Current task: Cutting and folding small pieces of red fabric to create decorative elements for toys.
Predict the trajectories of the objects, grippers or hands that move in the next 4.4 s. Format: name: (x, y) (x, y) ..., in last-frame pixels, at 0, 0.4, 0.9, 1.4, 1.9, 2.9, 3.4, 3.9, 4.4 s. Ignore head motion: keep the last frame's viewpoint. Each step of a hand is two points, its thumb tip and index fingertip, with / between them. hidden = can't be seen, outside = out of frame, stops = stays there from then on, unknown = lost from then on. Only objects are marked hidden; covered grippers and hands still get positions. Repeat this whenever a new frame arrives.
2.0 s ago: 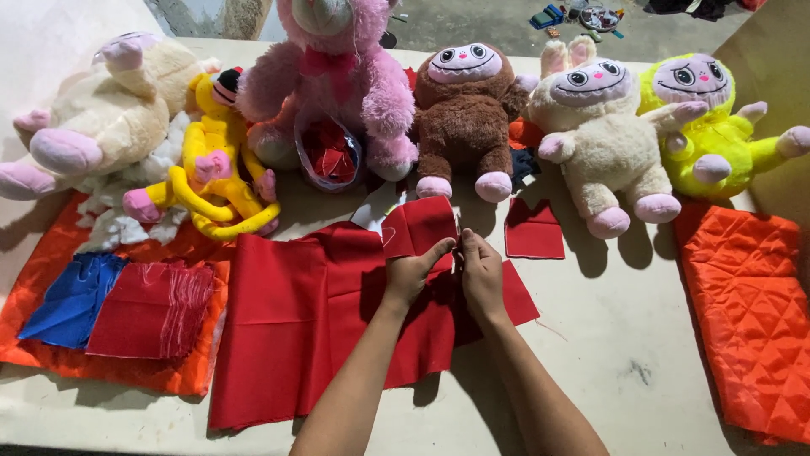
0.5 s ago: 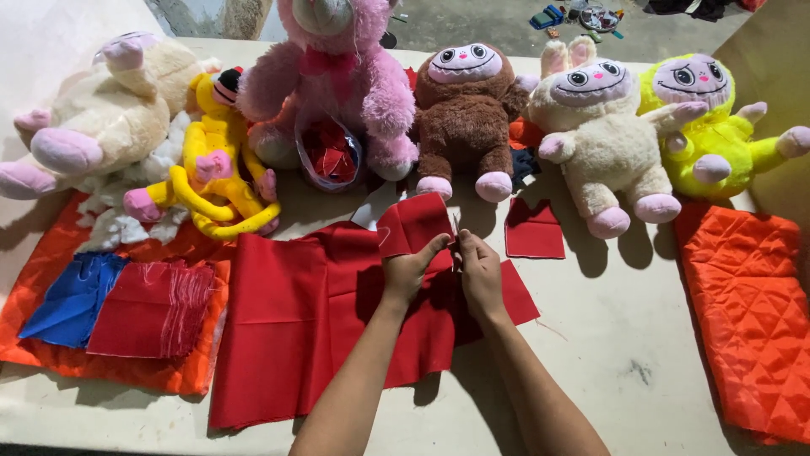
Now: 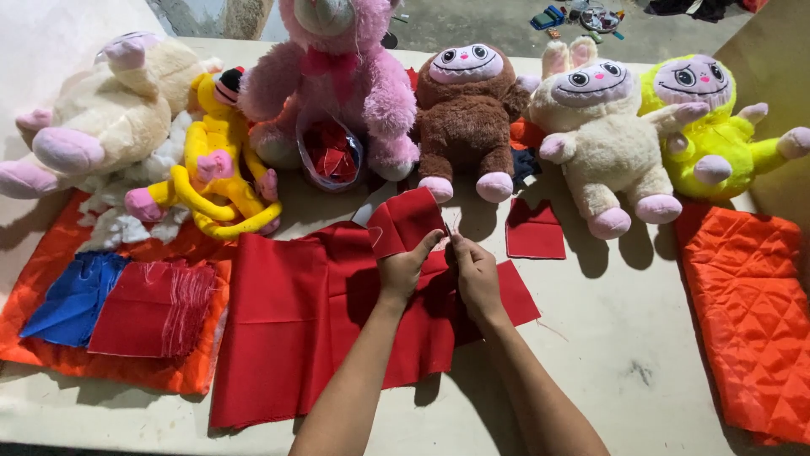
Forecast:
small red fabric piece: (406, 220) (406, 219) (406, 219) (417, 220) (436, 231) (432, 238) (455, 244) (438, 230) (463, 240)
black thread snips: (452, 242) (451, 242) (451, 243) (470, 238) (487, 226) (471, 239) (509, 230) (493, 237) (499, 238)
left hand: (447, 233)/(421, 218) (446, 234)/(422, 218) (448, 235)/(424, 219) (454, 240)/(426, 221) (468, 254)/(453, 234) (417, 225)/(420, 229) (441, 233)/(438, 204) (424, 240)/(430, 219) (444, 242)/(448, 215)
right hand: (458, 232)/(449, 260) (454, 233)/(445, 257) (453, 233)/(444, 260) (479, 224)/(454, 240) (464, 232)/(466, 230) (454, 249)/(457, 243) (478, 226)/(485, 220) (464, 231)/(472, 226) (473, 227)/(477, 234)

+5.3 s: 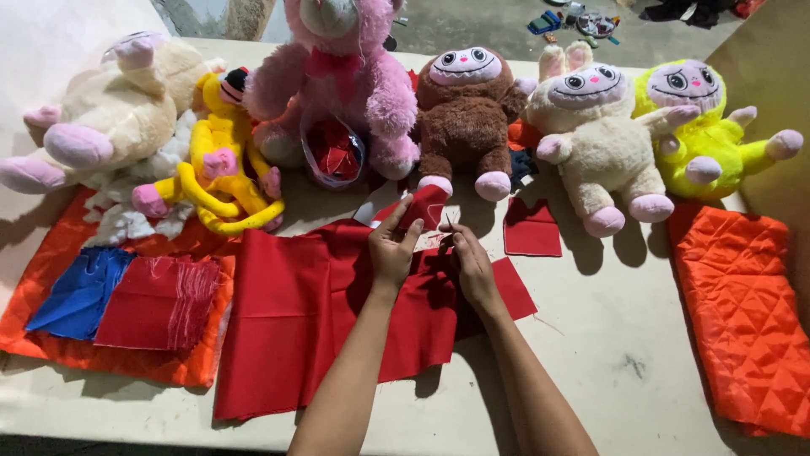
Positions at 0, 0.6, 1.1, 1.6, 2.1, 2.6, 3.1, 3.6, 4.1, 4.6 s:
small red fabric piece: (423, 210) (430, 211) (432, 210) (432, 212) (430, 209) (431, 208) (436, 213) stops
left hand: (420, 221)/(408, 196) (426, 220)/(413, 198) (431, 225)/(417, 195) (432, 227)/(417, 195) (433, 225)/(414, 192) (434, 227)/(416, 192) (441, 232)/(427, 198) (444, 235)/(430, 197) (446, 235)/(430, 196) (434, 225)/(427, 198)
right hand: (464, 236)/(446, 228) (447, 237)/(438, 233) stops

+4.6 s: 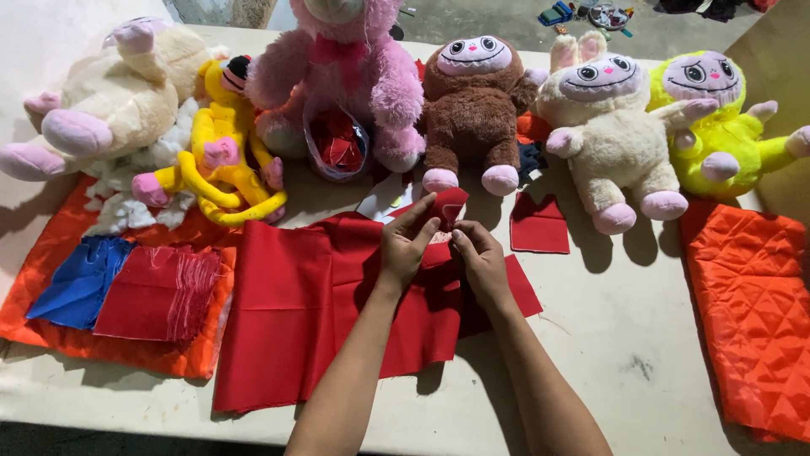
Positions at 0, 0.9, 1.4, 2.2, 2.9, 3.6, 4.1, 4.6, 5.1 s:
black thread snips: (454, 242) (455, 243) (455, 243) (458, 244) (468, 231) (455, 243) stops
left hand: (439, 220)/(432, 193) (447, 226)/(434, 191) (442, 223)/(427, 188) (451, 230)/(435, 190) (434, 223)/(425, 190) (445, 226)/(435, 198) (442, 224)/(433, 195) (446, 226)/(438, 194) (453, 230)/(445, 198)
right hand: (457, 231)/(451, 226) (458, 231)/(452, 228) (459, 231)/(452, 226) (461, 230)/(454, 227) (479, 225)/(479, 206) (458, 234)/(448, 209) (458, 238)/(450, 231) stops

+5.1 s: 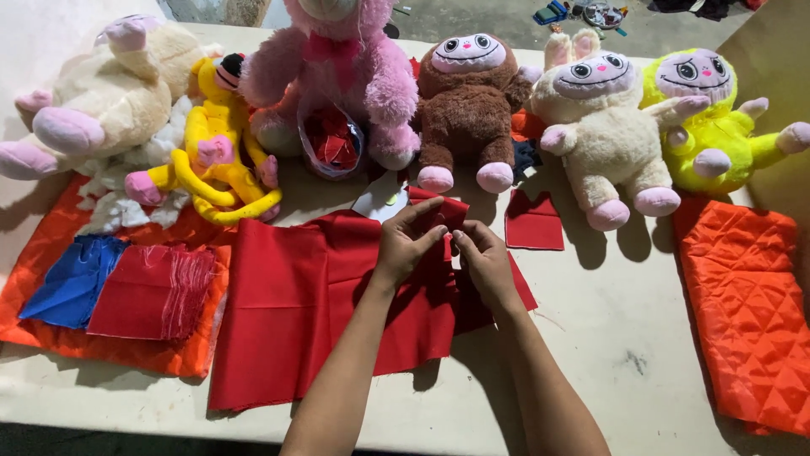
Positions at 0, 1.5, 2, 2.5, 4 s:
small red fabric piece: (440, 210) (450, 228) (454, 239) (432, 213) (444, 238)
black thread snips: (454, 242) hidden hidden (455, 250) (472, 237)
left hand: (449, 228)/(440, 196) (443, 255)/(446, 220) (437, 266)/(444, 233) (430, 245)/(428, 205) (468, 243)/(463, 204)
right hand: (457, 233)/(450, 225) (447, 240)/(442, 236) (447, 256)/(444, 250) (456, 249)/(445, 244) (450, 251)/(467, 258)

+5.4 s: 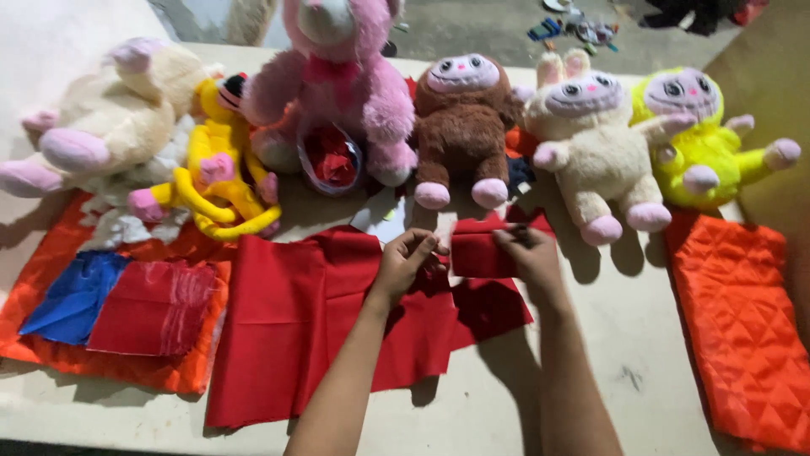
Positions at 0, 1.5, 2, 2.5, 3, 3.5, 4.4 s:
small red fabric piece: (482, 248) (524, 240) stops
black thread snips: (521, 234) (547, 231) (482, 275) (559, 269) (560, 260) (577, 272) (592, 248)
left hand: (439, 238)/(440, 241) (440, 249)/(443, 245) (439, 253)/(442, 250) (483, 310)/(478, 288) (463, 288)/(463, 282) (479, 319)/(473, 291) (402, 233)/(370, 216)
right hand: (490, 232)/(496, 230) (545, 236)/(548, 216) (484, 289)/(483, 278) (553, 291)/(542, 271) (544, 281)/(546, 271) (557, 293)/(573, 296) (577, 256)/(580, 257)

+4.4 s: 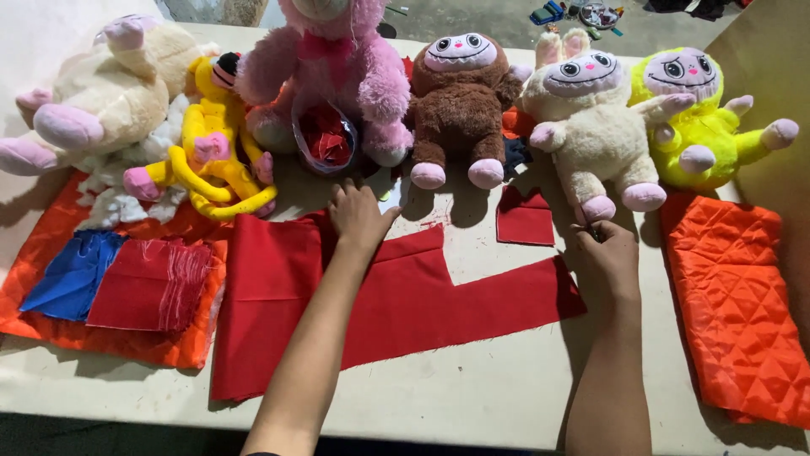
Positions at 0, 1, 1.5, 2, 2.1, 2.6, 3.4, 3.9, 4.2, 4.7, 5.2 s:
black thread snips: (589, 224) (582, 216) (576, 233) (585, 244) (579, 257) (563, 251) (535, 236) (464, 243) (505, 233) (499, 249) (552, 229)
large red cloth: (334, 301) (334, 301) (334, 301) (334, 301) (334, 301) (332, 299) (311, 325) (306, 341) (315, 337) stops
white paper template: (389, 199) (494, 261) (530, 291) (539, 296) (534, 295) (535, 287) (507, 268) (457, 282) (470, 263) (461, 279) (476, 272)
left hand: (399, 211)/(367, 195) (476, 258)/(482, 235) (539, 334)/(540, 301) (517, 300)/(514, 272) (486, 280)/(478, 250) (460, 309)/(452, 255) (398, 337)/(345, 295) (465, 329)/(444, 299) (480, 302)/(478, 272) (467, 301)/(449, 287) (493, 311)/(486, 279)
right hand: (573, 233)/(577, 234) (566, 218)/(568, 217) (567, 235)/(561, 235) (559, 249)/(575, 254) (547, 271)/(573, 275) (544, 275)/(555, 269) (518, 255)/(521, 241) (464, 264)/(464, 242) (502, 246)/(497, 226) (492, 266)/(489, 253) (539, 234)/(543, 228)

